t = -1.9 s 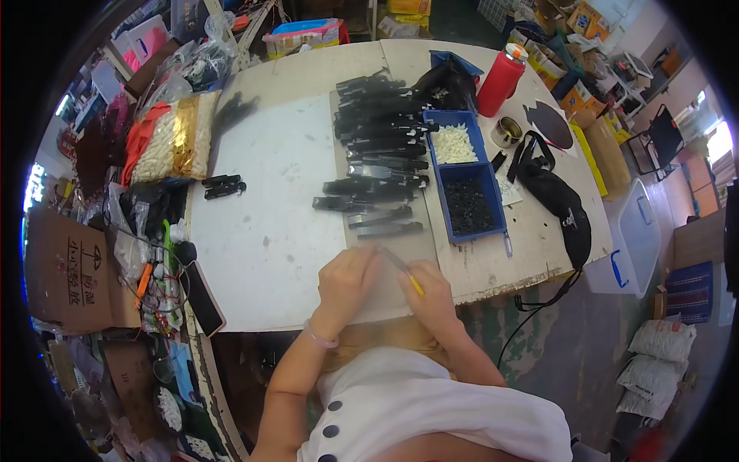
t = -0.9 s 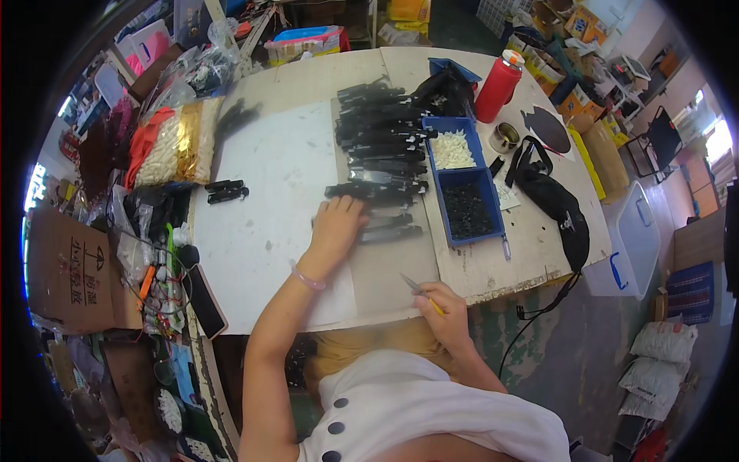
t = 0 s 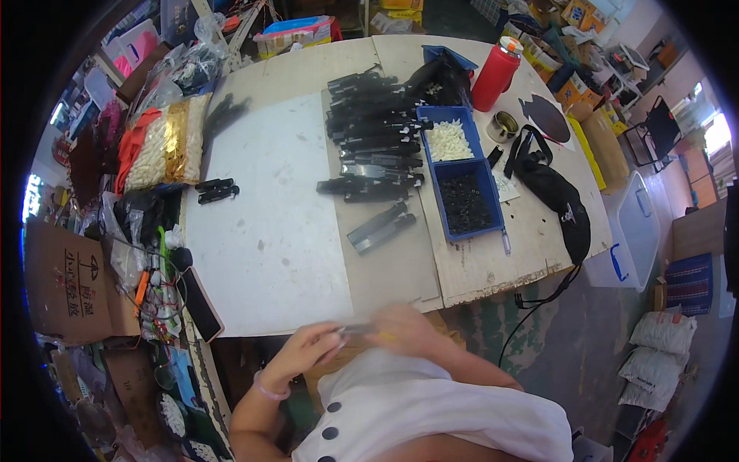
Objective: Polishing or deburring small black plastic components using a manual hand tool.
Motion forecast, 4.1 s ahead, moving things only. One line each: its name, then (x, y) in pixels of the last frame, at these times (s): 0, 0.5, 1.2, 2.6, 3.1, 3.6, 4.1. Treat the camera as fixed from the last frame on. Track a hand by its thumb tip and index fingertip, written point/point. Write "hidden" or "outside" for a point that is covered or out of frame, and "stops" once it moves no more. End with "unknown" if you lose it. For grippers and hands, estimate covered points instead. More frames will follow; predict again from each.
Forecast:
yellow-handled deburring knife: (375, 335) (441, 288) (410, 278) (408, 273) (370, 331) (410, 290) (419, 270)
black plastic strip: (387, 234) (387, 234) (364, 268) hidden hidden hidden hidden
black plastic strip: (376, 223) (376, 223) (376, 223) (344, 264) (344, 329) hidden hidden
black plastic strip: (346, 186) (346, 186) (346, 186) (346, 186) (346, 186) (346, 186) (347, 241)
left hand: (339, 335)/(349, 340) (386, 275)/(391, 255) (375, 266)/(374, 253) (369, 255)/(369, 241) (330, 330)/(341, 337) (343, 245)/(332, 215) (356, 246)/(353, 228)
right hand: (368, 339)/(376, 331) (428, 288)/(425, 291) (401, 282)/(407, 277) (399, 276)/(403, 270) (358, 336)/(368, 328) (397, 295)/(399, 290) (410, 274)/(413, 265)

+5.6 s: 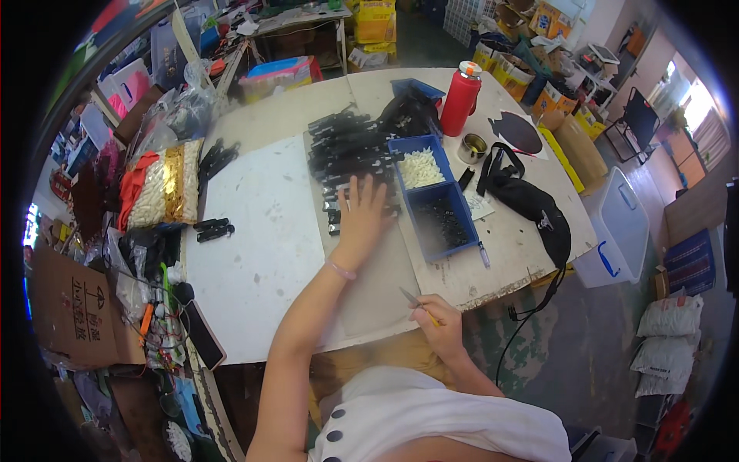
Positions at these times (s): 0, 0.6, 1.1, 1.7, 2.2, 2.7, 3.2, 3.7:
yellow-handled deburring knife: (423, 310) (412, 292) (395, 331) (405, 312) (412, 287) (386, 300) (350, 355) (415, 300)
black plastic strip: hidden (359, 277) (364, 330) hidden hidden hidden hidden hidden
black plastic strip: hidden (359, 243) (359, 243) (359, 243) (354, 267) (329, 300) (306, 376) hidden
left hand: (388, 215)/(384, 185) (368, 282)/(369, 267) (352, 327)/(361, 333) (358, 300)/(359, 280) (362, 266)/(365, 254) (348, 291)/(345, 278) (304, 372)/(315, 379) (388, 271)/(391, 252)
right hand: (413, 314)/(412, 316) (406, 293)/(406, 294) (381, 332)/(387, 325) (391, 323)/(396, 314) (407, 289)/(410, 285) (378, 304)/(382, 299) (342, 362)/(349, 352) (414, 306)/(409, 310)

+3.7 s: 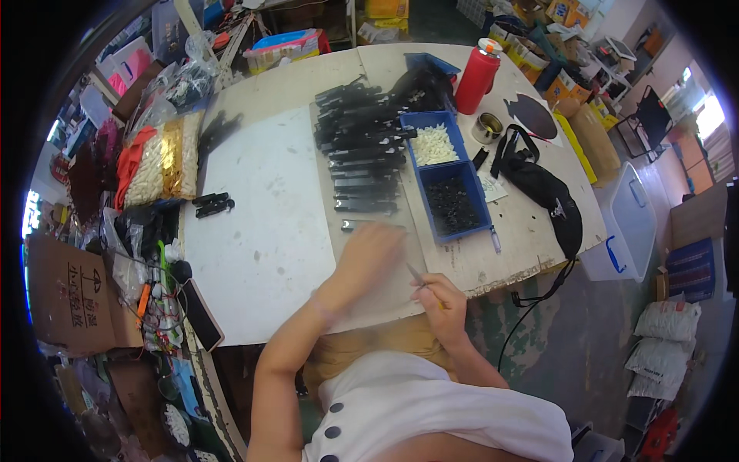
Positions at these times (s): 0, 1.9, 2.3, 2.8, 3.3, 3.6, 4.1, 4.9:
yellow-handled deburring knife: (423, 284) (418, 299) (420, 262) (395, 308) (401, 289) (395, 281) (394, 283) (421, 281)
black plastic strip: (366, 207) (361, 206) (365, 245) (360, 307) hidden hidden hidden hidden
pile of black plastic strips: (359, 133) (359, 133) (359, 133) (359, 133) (359, 133) (359, 132) (362, 154) (359, 157)
left hand: (395, 251)/(399, 232) (382, 219)/(384, 212) (378, 245)/(374, 228) (351, 302)/(361, 312) (315, 359)/(327, 346) (398, 126)/(388, 100) (385, 164)/(374, 135) (368, 275)/(370, 260)
right hand: (422, 290)/(416, 294) (406, 303)/(407, 298) (414, 267)/(416, 262) (381, 310)/(388, 302) (388, 294)/(389, 289) (388, 285)/(390, 287) (389, 287)/(391, 286) (417, 285)/(411, 296)

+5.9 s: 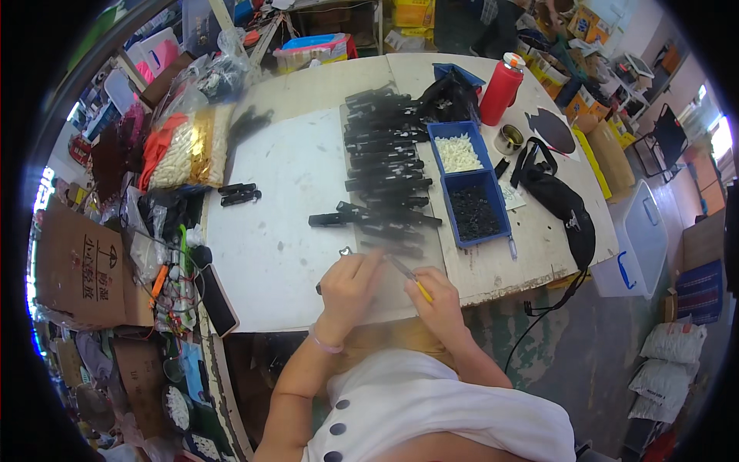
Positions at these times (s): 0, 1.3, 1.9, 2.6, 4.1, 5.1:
yellow-handled deburring knife: (416, 282) (433, 289) (389, 333) (423, 295) (458, 279) (366, 326)
black plastic strip: hidden (370, 284) (361, 329) hidden hidden hidden
black plastic strip: hidden (392, 248) (392, 248) (392, 248) (395, 245) (314, 356)
left hand: (380, 264)/(379, 250) (389, 285)/(386, 271) (351, 329)/(357, 341) (352, 223)/(354, 206) (412, 257)/(414, 247) (314, 355)/(316, 353)
right hand: (409, 285)/(412, 281) (428, 291)/(428, 285) (376, 337)/(386, 328) (411, 300)/(414, 296) (451, 281)/(447, 283) (363, 336)/(370, 326)

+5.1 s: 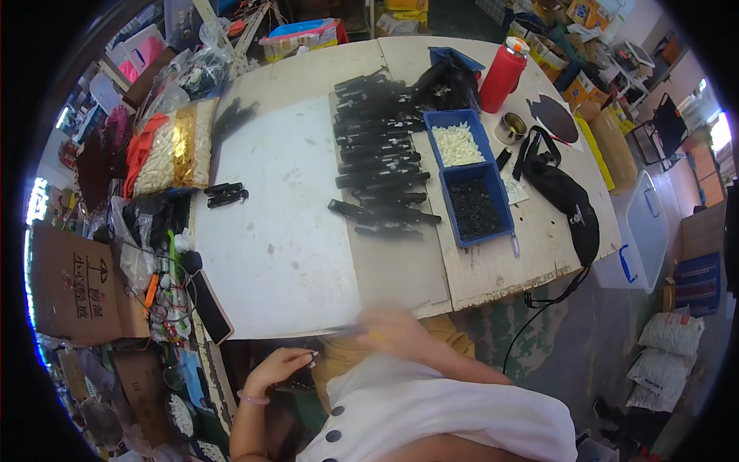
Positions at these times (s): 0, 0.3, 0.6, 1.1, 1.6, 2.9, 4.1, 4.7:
yellow-handled deburring knife: (363, 330) (416, 302) (429, 293) (409, 273) (370, 332) (412, 284) (455, 275) (408, 311)
black plastic strip: (353, 213) (353, 213) (361, 217) (342, 269) (314, 356) hidden hidden hidden
black plastic strip: (388, 233) (388, 233) (388, 233) (388, 233) (388, 233) (345, 293) hidden hidden
black plastic strip: hidden hidden hidden (386, 222) (386, 222) (386, 222) (396, 216) (380, 304)
left hand: (311, 358)/(313, 354) (359, 266)/(362, 250) (382, 236)/(374, 211) (375, 255)/(372, 239) (313, 350)/(324, 360) (375, 273)/(372, 258) (411, 223)/(406, 208) (365, 304)/(372, 308)
right hand: (360, 341)/(367, 330) (407, 307)/(409, 304) (419, 299)/(421, 296) (399, 275)/(403, 267) (363, 339)/(371, 329) (402, 291)/(408, 281) (445, 281)/(448, 276) (394, 315)/(405, 307)

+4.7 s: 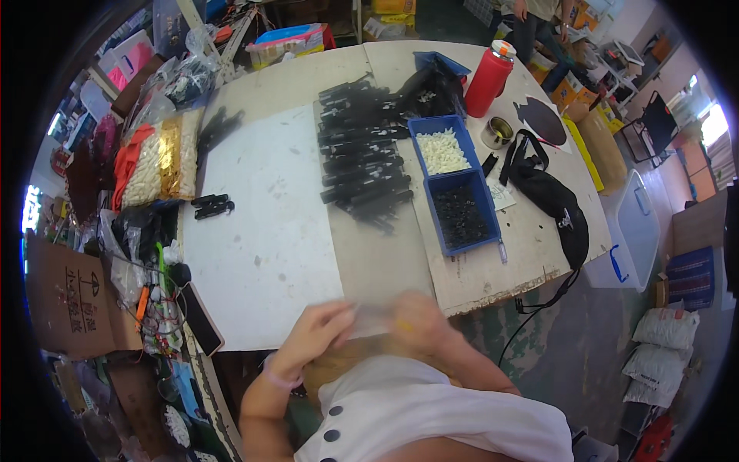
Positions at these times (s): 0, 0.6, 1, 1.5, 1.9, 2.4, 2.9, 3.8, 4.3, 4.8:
yellow-handled deburring knife: (396, 320) (421, 301) (429, 280) (403, 273) (369, 325) (408, 302) (432, 259) (371, 311) (437, 293) (406, 277)
black plastic strip: hidden hidden (343, 234) (377, 256) (339, 327) hidden hidden hidden hidden hidden
black plastic strip: hidden hidden hidden hidden hidden hidden (378, 227) (287, 361) hidden hidden
black plastic strip: hidden hidden hidden hidden hidden hidden hidden (386, 227) (376, 230) (370, 262)
left hand: (352, 315)/(359, 319) (377, 259)/(384, 248) (372, 257)/(374, 244) (369, 262)/(370, 247) (322, 328)/(332, 334) (368, 270)/(369, 242) (389, 232)/(392, 218) (288, 362)/(280, 350) (404, 221)/(405, 211) (368, 266)/(368, 248)
right hand: (382, 324)/(393, 317) (409, 307)/(413, 303) (421, 282)/(424, 277) (391, 282)/(400, 277) (356, 337)/(364, 326) (397, 305)/(399, 299) (423, 264)/(426, 259) (367, 324)/(369, 317) (427, 297)/(423, 295) (396, 279)/(401, 271)

